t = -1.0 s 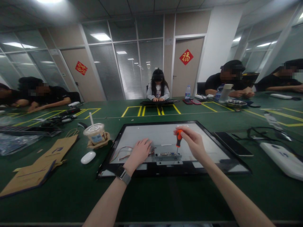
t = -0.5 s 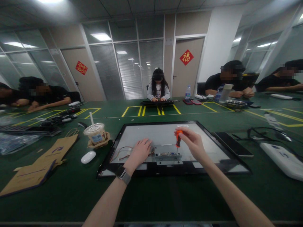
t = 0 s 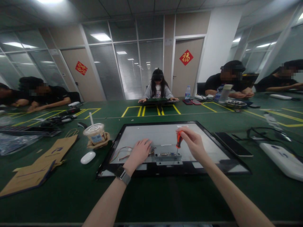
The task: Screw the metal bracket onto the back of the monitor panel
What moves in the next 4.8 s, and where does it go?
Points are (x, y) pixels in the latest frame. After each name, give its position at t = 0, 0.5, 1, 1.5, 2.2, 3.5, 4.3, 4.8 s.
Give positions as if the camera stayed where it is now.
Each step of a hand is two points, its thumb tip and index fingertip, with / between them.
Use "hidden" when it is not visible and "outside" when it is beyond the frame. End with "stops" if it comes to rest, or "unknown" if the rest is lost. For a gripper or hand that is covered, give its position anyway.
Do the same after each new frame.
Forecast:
right hand: (181, 133)/(176, 133) (181, 132)/(178, 132) (179, 133)/(178, 133) (179, 135)/(175, 133) (176, 137)/(177, 135) (183, 131)/(177, 128) (181, 133)/(178, 131) (184, 131)/(177, 130)

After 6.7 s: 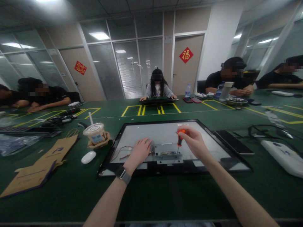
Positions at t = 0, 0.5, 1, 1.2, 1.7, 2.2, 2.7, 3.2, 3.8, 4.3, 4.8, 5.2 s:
orange and black screwdriver: (180, 141) (180, 140) (180, 140) (180, 140) (180, 140) (179, 141) (177, 140) (173, 142) (169, 145) (171, 144) (164, 144) (161, 142)
right hand: (179, 134)/(179, 131) (184, 129)/(179, 130) (183, 130)/(178, 129) (184, 129)/(179, 129) (184, 129)/(178, 128) (183, 130)/(178, 130) (178, 135)/(174, 126) (175, 138)/(181, 130) (169, 143)/(173, 135) (171, 141)/(176, 134) (168, 141)/(163, 133) (164, 132)/(159, 132)

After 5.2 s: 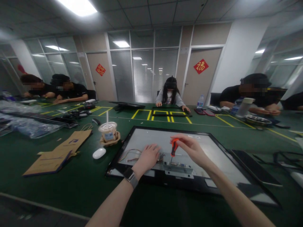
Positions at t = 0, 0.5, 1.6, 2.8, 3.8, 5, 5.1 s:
orange and black screwdriver: (173, 151) (177, 150) (177, 156) (175, 155) (175, 154) stops
right hand: (177, 141)/(172, 140) (179, 142)/(177, 141) (180, 150)/(178, 152) (173, 148)/(172, 150) (176, 146)/(174, 144) (181, 145)/(178, 143) (181, 148)/(177, 145)

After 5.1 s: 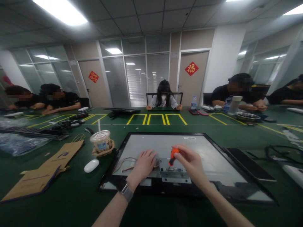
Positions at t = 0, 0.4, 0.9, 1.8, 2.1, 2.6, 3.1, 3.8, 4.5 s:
right hand: (175, 153)/(172, 149) (176, 152)/(171, 147) (177, 150)/(174, 147) (177, 150)/(171, 145) (175, 153)/(172, 149) (175, 152)/(170, 148) (178, 149)/(172, 145) stops

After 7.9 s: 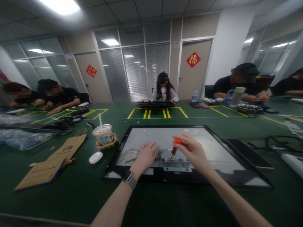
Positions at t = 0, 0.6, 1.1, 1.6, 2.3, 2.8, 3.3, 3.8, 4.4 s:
orange and black screwdriver: (174, 150) (174, 148) (174, 148) (173, 148) (175, 149) (176, 148) (186, 143) stops
right hand: (176, 144)/(172, 137) (178, 142)/(172, 137) (178, 143)/(172, 134) (177, 144)/(171, 133) (180, 142)/(174, 137) (178, 143)/(174, 136) (183, 138)/(183, 128) (183, 139)/(183, 132) (182, 139)/(183, 133)

